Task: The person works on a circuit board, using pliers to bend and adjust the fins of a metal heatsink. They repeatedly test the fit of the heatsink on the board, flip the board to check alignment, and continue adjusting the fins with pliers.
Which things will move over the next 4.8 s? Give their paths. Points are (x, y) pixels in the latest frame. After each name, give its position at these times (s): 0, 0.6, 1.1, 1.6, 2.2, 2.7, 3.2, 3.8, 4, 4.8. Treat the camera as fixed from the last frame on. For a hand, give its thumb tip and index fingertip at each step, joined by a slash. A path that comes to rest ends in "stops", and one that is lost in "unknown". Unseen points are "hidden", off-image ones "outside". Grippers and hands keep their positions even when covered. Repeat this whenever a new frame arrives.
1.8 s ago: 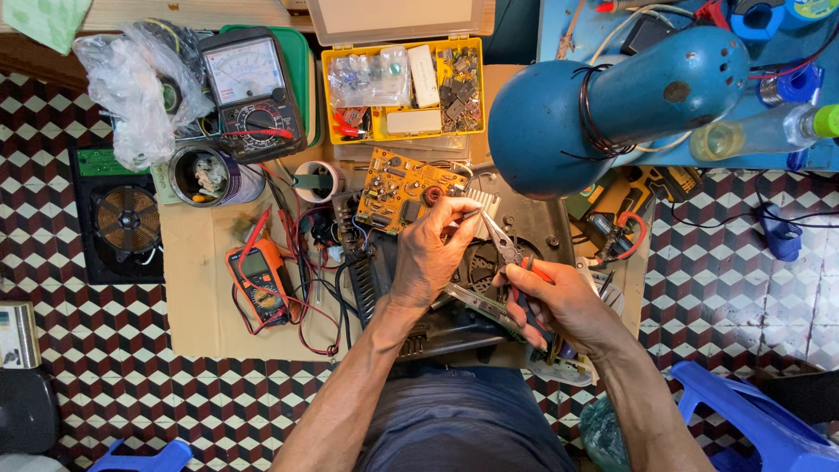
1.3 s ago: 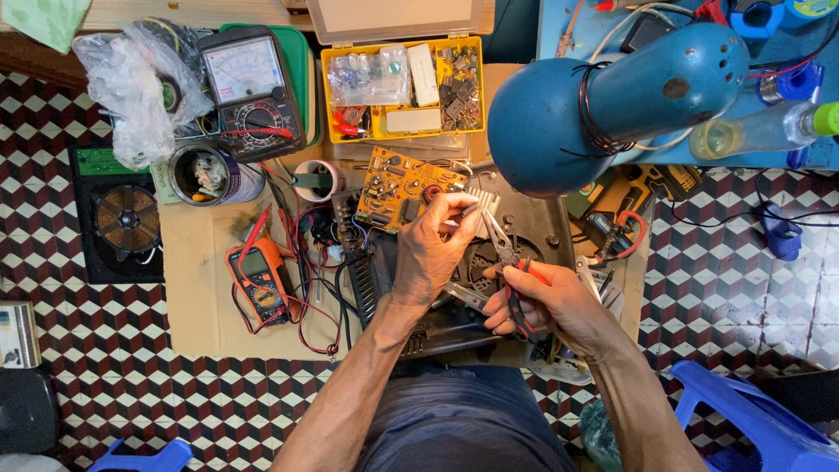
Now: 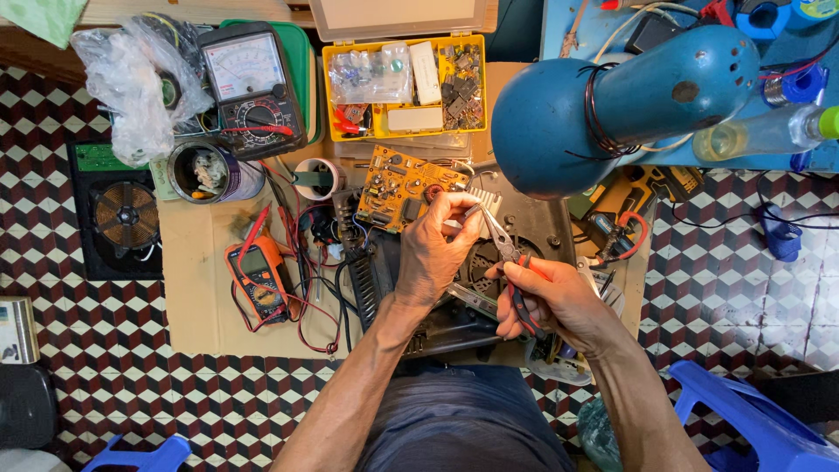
red-handled needle-nose pliers: (511, 260) (510, 262) (512, 259) (516, 262) (520, 267) (513, 258) (513, 258) (548, 252) (532, 241) (544, 242)
small black electronic component with metal legs: (472, 207) (470, 207) (472, 207) (473, 211) (475, 210) (476, 210) (477, 212) (443, 234) (434, 256) (466, 302)
left hand: (480, 215)/(474, 202) (478, 215)/(471, 202) (478, 215)/(470, 203) (480, 217)/(475, 206) (475, 213)/(482, 206) (481, 216)/(488, 210) (483, 218)/(490, 210) (436, 231)/(447, 222) (422, 259)/(426, 246) (449, 302)/(463, 293)
right hand: (515, 263)/(492, 275) (514, 266)/(491, 274) (512, 264)/(493, 278) (516, 264)/(500, 283) (521, 274)/(498, 275) (513, 259)/(490, 269) (513, 261)/(494, 272) (538, 257)/(550, 267) (522, 251)/(548, 239) (463, 323)/(469, 285)

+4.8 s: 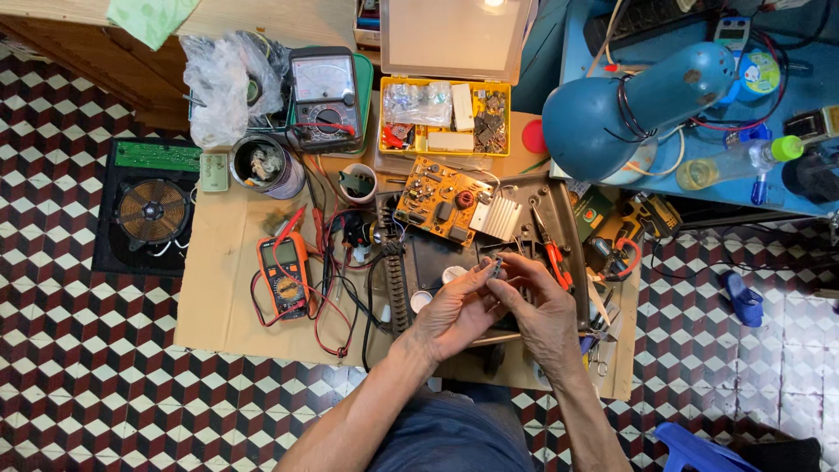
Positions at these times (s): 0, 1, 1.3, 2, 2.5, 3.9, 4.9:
small black electronic component with metal legs: (498, 269) (477, 207) (474, 208) (478, 207) (476, 209) stops
left hand: (483, 268)/(495, 262) (438, 230)/(435, 226) (440, 225)/(435, 224) (442, 235)/(437, 237) (443, 238)/(436, 239) stops
right hand: (495, 286)/(501, 256) (471, 221)/(478, 198) (472, 223)/(479, 195) (478, 221)/(482, 200) (477, 224)/(479, 200) (475, 222)/(480, 200) (478, 236)/(476, 206)

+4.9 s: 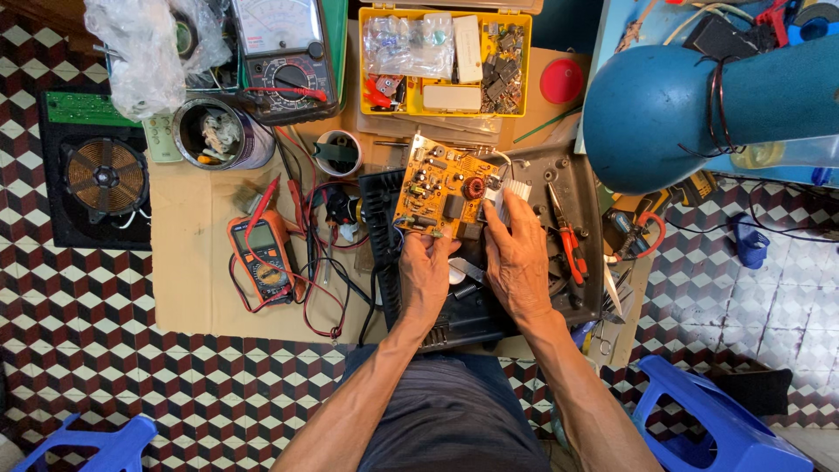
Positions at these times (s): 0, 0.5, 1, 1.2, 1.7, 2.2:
yellow circuit board with metal heatsink: (455, 189) (451, 191) (452, 192) (455, 198) (456, 215) (454, 241)
left hand: (447, 232)/(440, 235) (439, 228)/(436, 227) (425, 225)/(431, 212) (435, 228)/(437, 212) (457, 297)/(440, 269) (454, 270)/(503, 251)
right hand: (489, 234)/(488, 202) (498, 242)/(511, 197) (551, 194)/(513, 203) (532, 206)/(513, 220) (537, 212)/(521, 222) (531, 216)/(517, 229)

